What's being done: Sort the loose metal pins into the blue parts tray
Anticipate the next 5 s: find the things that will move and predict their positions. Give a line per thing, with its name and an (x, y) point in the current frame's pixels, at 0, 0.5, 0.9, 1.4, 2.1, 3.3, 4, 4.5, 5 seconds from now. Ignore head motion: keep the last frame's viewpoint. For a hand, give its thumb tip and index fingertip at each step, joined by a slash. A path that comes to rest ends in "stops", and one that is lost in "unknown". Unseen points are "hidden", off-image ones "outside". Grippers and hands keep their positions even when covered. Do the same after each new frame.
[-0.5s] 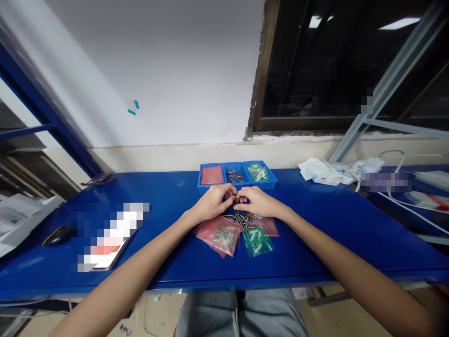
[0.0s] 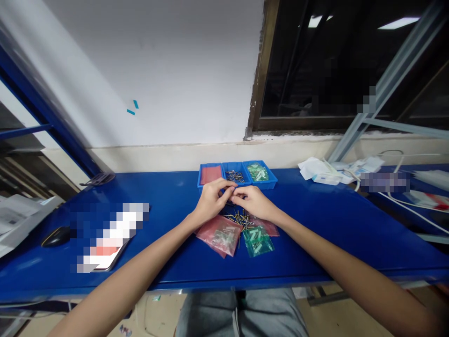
small bunch of metal pins: (234, 191) (235, 189) (234, 189) (235, 190) (233, 184) (234, 183) (234, 189) (232, 190) (232, 173)
left hand: (233, 188)/(238, 187) (232, 190)/(237, 187) (231, 191)/(233, 191) (235, 190)/(236, 190) (232, 188)/(236, 181) (232, 193)/(233, 182) (233, 192)/(236, 190) (234, 190)/(233, 187) (228, 186)/(229, 186)
right hand: (232, 198)/(235, 205) (237, 193)/(237, 198) (236, 188)/(238, 198) (234, 193)/(235, 195) (236, 189)/(236, 192) (239, 189)/(234, 182) (234, 189)/(238, 199) (236, 191)/(234, 194) (239, 175)/(237, 175)

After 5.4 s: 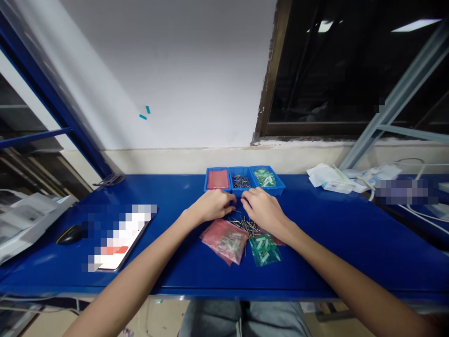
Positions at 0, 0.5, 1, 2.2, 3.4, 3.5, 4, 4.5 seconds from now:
left hand: (233, 207)/(236, 204) (233, 207)/(235, 209) (237, 201)/(235, 201) (240, 197)/(243, 196) (241, 198)/(243, 196) (241, 198)/(243, 196) (238, 195)/(242, 193) (237, 196)/(239, 198)

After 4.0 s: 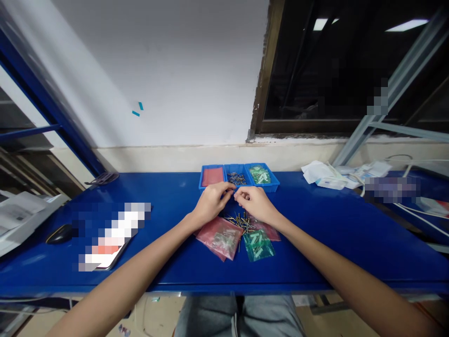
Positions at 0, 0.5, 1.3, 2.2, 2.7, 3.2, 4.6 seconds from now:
left hand: (232, 192)/(236, 190) (231, 193)/(233, 194) (233, 193)/(237, 190) (234, 190)/(235, 186) (232, 190)/(235, 187) (233, 186)/(232, 177) (222, 205)/(230, 208)
right hand: (237, 195)/(236, 202) (236, 189)/(239, 200) (236, 193)/(237, 198) (234, 194)/(233, 197) (235, 191)/(235, 193) (239, 187)/(237, 190) (237, 198)/(236, 204)

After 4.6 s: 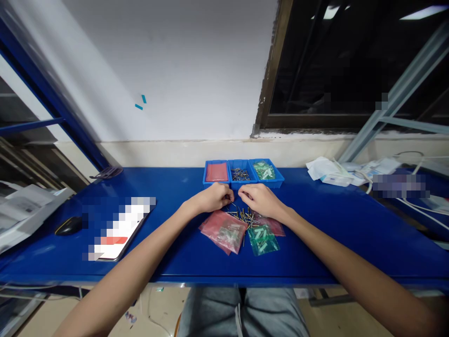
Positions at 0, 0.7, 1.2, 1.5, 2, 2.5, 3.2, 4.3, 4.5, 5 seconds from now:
small bunch of metal pins: hidden (237, 195) (239, 188) (238, 188) (241, 186) stops
left hand: (226, 200)/(234, 203) (234, 198)/(237, 199) (237, 193)/(240, 191) (237, 189)/(238, 189) (239, 190)/(240, 186) (236, 189)/(237, 188) (240, 190)/(239, 189) stops
right hand: (241, 193)/(240, 199) (242, 196)/(239, 198) (243, 188)/(240, 193) (241, 189)/(239, 193) (243, 188)/(242, 192) (241, 186)/(240, 192) (242, 188)/(240, 190) (242, 190)/(241, 182) stops

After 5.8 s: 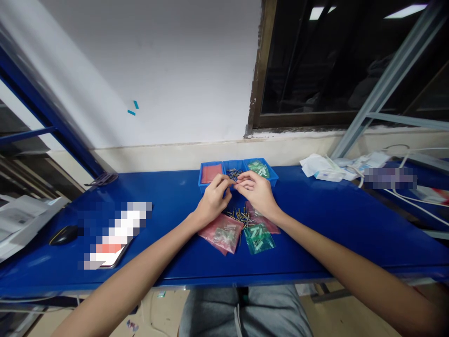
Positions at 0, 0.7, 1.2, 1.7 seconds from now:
right hand: (236, 185)/(239, 180) (233, 190)/(232, 187) (242, 179)/(236, 178) (245, 177)/(238, 178)

